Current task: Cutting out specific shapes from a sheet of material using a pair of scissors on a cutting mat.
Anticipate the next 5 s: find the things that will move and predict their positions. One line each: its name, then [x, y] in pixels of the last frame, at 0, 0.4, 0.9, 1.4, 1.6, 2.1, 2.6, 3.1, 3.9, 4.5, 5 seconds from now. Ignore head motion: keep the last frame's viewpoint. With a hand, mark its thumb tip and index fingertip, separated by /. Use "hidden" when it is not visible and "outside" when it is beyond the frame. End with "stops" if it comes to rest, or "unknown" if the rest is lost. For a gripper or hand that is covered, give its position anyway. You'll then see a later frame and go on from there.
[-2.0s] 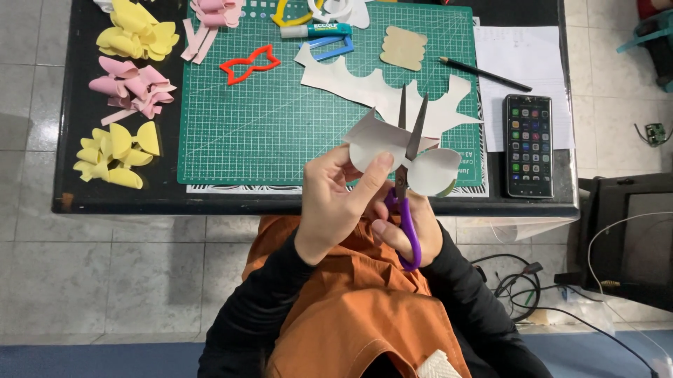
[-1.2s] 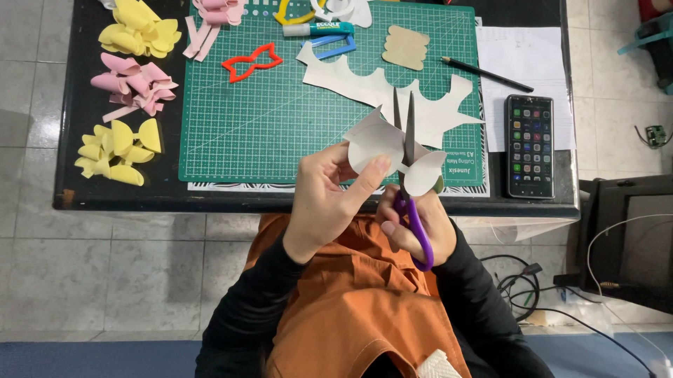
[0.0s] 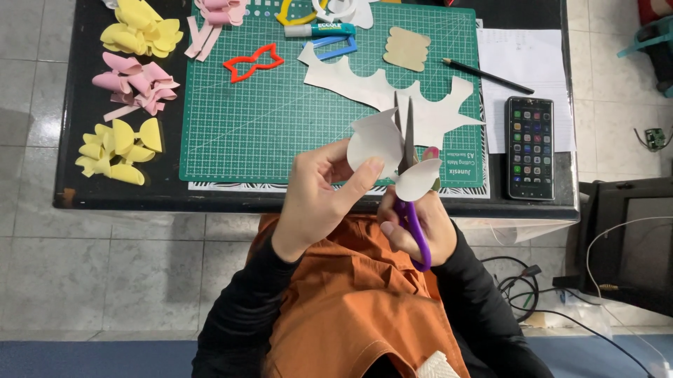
purple-handled scissors: [406, 185] [408, 185] [416, 177] [411, 162] [405, 162] [405, 173] [399, 168] [399, 169] [401, 172] stops
round-lobed bow cutout, white with a rainbow side: [389, 160] [391, 162] [398, 156] [394, 174] [389, 170] [364, 153] [379, 169] [380, 172] [376, 186] [373, 191] [377, 185]
left hand: [384, 163]/[380, 177] [398, 163]/[391, 180] [405, 174]/[400, 176] [384, 141]/[390, 162] [383, 134]/[385, 152] [375, 112]/[374, 137] [388, 127]/[377, 163] [390, 139]/[386, 171] [388, 143]/[372, 179] [394, 152]/[370, 190] [389, 146]/[374, 188]
right hand: [380, 228]/[394, 232] [375, 222]/[389, 215] [379, 218]/[393, 219] [365, 189]/[384, 191] [374, 202]/[378, 175] [380, 222]/[403, 208] [369, 206]/[376, 201] [361, 207]/[371, 202] [370, 216]/[384, 214] [386, 221]/[382, 191] [398, 233]/[382, 186]

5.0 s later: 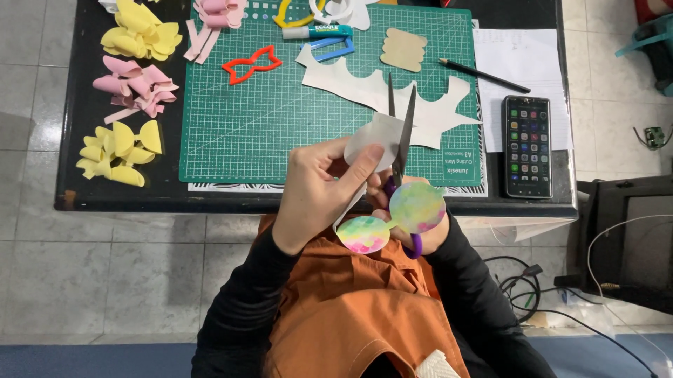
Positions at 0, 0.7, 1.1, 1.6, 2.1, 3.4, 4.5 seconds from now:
left hand: [384, 145]/[371, 187] [381, 150]/[372, 189] [391, 152]/[376, 189] [382, 155]/[368, 192] [380, 156]/[375, 186] [376, 156]/[380, 176] [384, 153]/[388, 165]
right hand: [396, 232]/[380, 185] [380, 219]/[392, 222] [371, 220]/[388, 215] [395, 229]/[402, 218] [390, 233]/[396, 212] [396, 223]/[413, 215] [365, 216]/[372, 212]

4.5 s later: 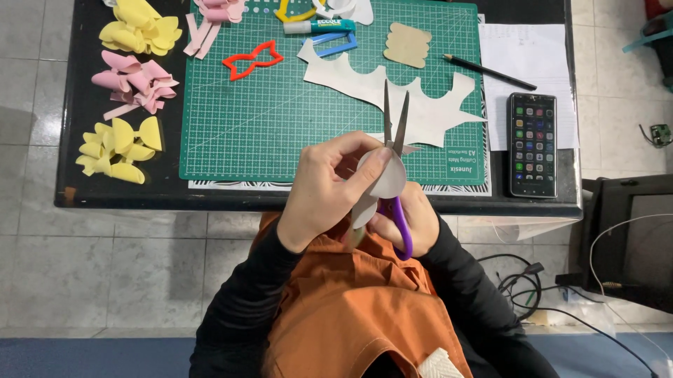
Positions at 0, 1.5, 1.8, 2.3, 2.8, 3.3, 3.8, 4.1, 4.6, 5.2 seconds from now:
purple-handled scissors: [394, 173] [402, 160] [441, 137] [436, 73] [454, 118] [414, 186] [413, 186] [415, 185] [424, 122] [377, 135]
round-lobed bow cutout, white with a rainbow side: [379, 185] [335, 146] [317, 134] [361, 116] [350, 153] [358, 159] [359, 161] [353, 158] [356, 207] [333, 184]
left hand: [387, 152]/[391, 164] [357, 125]/[359, 127] [327, 105]/[328, 107] [340, 135]/[344, 88] [348, 176]/[361, 138] [355, 185]/[373, 144] [356, 183]/[375, 144] [347, 185]/[369, 142] [344, 228]/[366, 199] [338, 177]/[319, 149]
right hand: [367, 215]/[374, 212] [390, 193]/[411, 195] [399, 180]/[413, 178] [377, 114]/[413, 103] [441, 179]/[443, 167] [428, 236]/[446, 209] [426, 237]/[448, 210] [428, 234]/[451, 209] [381, 154]/[403, 155] [347, 176]/[342, 170]

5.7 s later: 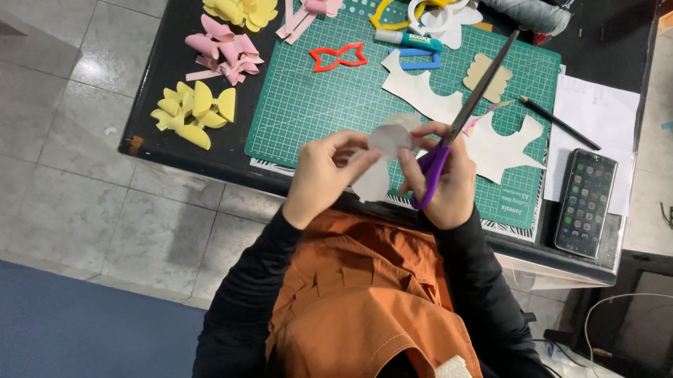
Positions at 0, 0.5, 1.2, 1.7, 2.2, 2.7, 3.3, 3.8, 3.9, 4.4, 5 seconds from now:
purple-handled scissors: [454, 131] [566, 171] [486, 151] [501, 198] [494, 190] [521, 177] [494, 141] [426, 242] [423, 234] [423, 221] [428, 222]
round-lobed bow cutout, white with a rainbow side: [381, 158] [289, 83] [288, 77] stops
white sheet with scalloped edge: [465, 126] [465, 126] [465, 126] [469, 137] [474, 133] [470, 154] [466, 150] [471, 161] [473, 165] [481, 167] [490, 167]
thin pink and white scrap strip: [480, 118] [480, 118] [481, 121] [449, 231] stops
left hand: [380, 155]/[374, 145] [278, 78]/[263, 63] [408, 182]/[408, 167] [429, 168]/[421, 129] [434, 154]/[423, 144] [430, 175]/[425, 160] [425, 164]/[420, 164] [427, 160]/[417, 162] [425, 165]/[415, 167] [433, 173]/[424, 180] [438, 178]/[428, 184]
right hand: [403, 152]/[418, 132] [497, 185]/[520, 171] [449, 167]/[469, 162] [456, 228]/[472, 215] [456, 218]/[465, 199] [465, 201]/[484, 189] [447, 165]/[469, 155] [415, 274]/[410, 279] [411, 264]/[406, 267] [402, 250]/[400, 250] [405, 256]/[405, 253]

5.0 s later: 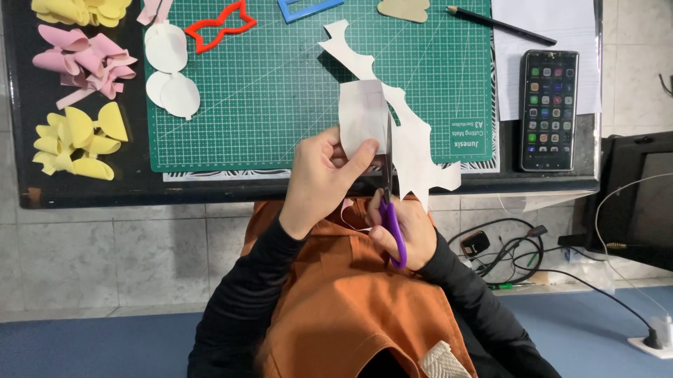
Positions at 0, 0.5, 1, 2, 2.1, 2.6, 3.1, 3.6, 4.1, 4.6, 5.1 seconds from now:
left hand: [375, 143]/[370, 151] [374, 148]/[370, 157] [375, 147]/[370, 158] [377, 147]/[367, 166] [378, 147]/[368, 166] [371, 130]/[358, 152] [376, 134]/[349, 168] [376, 135]/[354, 167] [371, 126]/[355, 154] [373, 126]/[358, 155] [378, 134]/[369, 151]
right hand: [366, 236]/[373, 227] [367, 238]/[375, 228] [370, 239]/[376, 229] [367, 240]/[379, 235] [366, 239]/[378, 232] [363, 236]/[377, 232] [362, 236]/[376, 228] [361, 234]/[378, 232] [361, 231]/[375, 224] [361, 230]/[378, 225] [366, 220]/[380, 217]

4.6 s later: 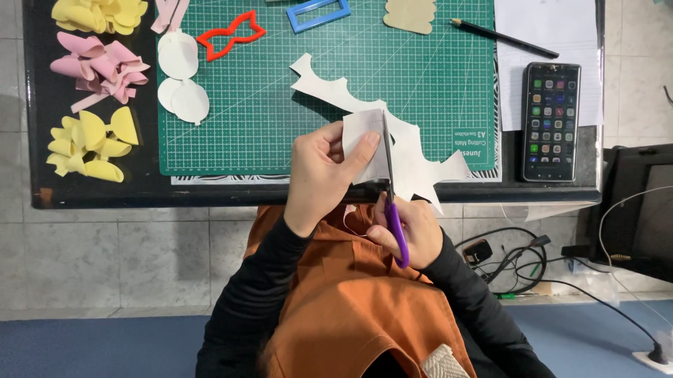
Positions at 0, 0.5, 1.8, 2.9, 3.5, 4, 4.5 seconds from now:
purple-handled scissors: [390, 189] [394, 183] [461, 116] [399, 207] [395, 190] stops
white sheet with scalloped edge: [404, 134] [406, 136] [381, 147] stops
small white rectangular piece: hidden [371, 148] [370, 163] [387, 97] [397, 112] [400, 114] [396, 119]
left hand: [379, 131]/[364, 159] [384, 139]/[374, 155] [380, 168]/[374, 160] [369, 135]/[369, 138] [375, 146]/[375, 150] [376, 148]/[376, 149] [371, 140]/[372, 140]
right hand: [365, 232]/[381, 228] [370, 224]/[384, 221] [412, 147]/[409, 142] [376, 261]/[381, 231] [368, 244]/[380, 224] [367, 244]/[383, 227] [367, 245]/[385, 230]

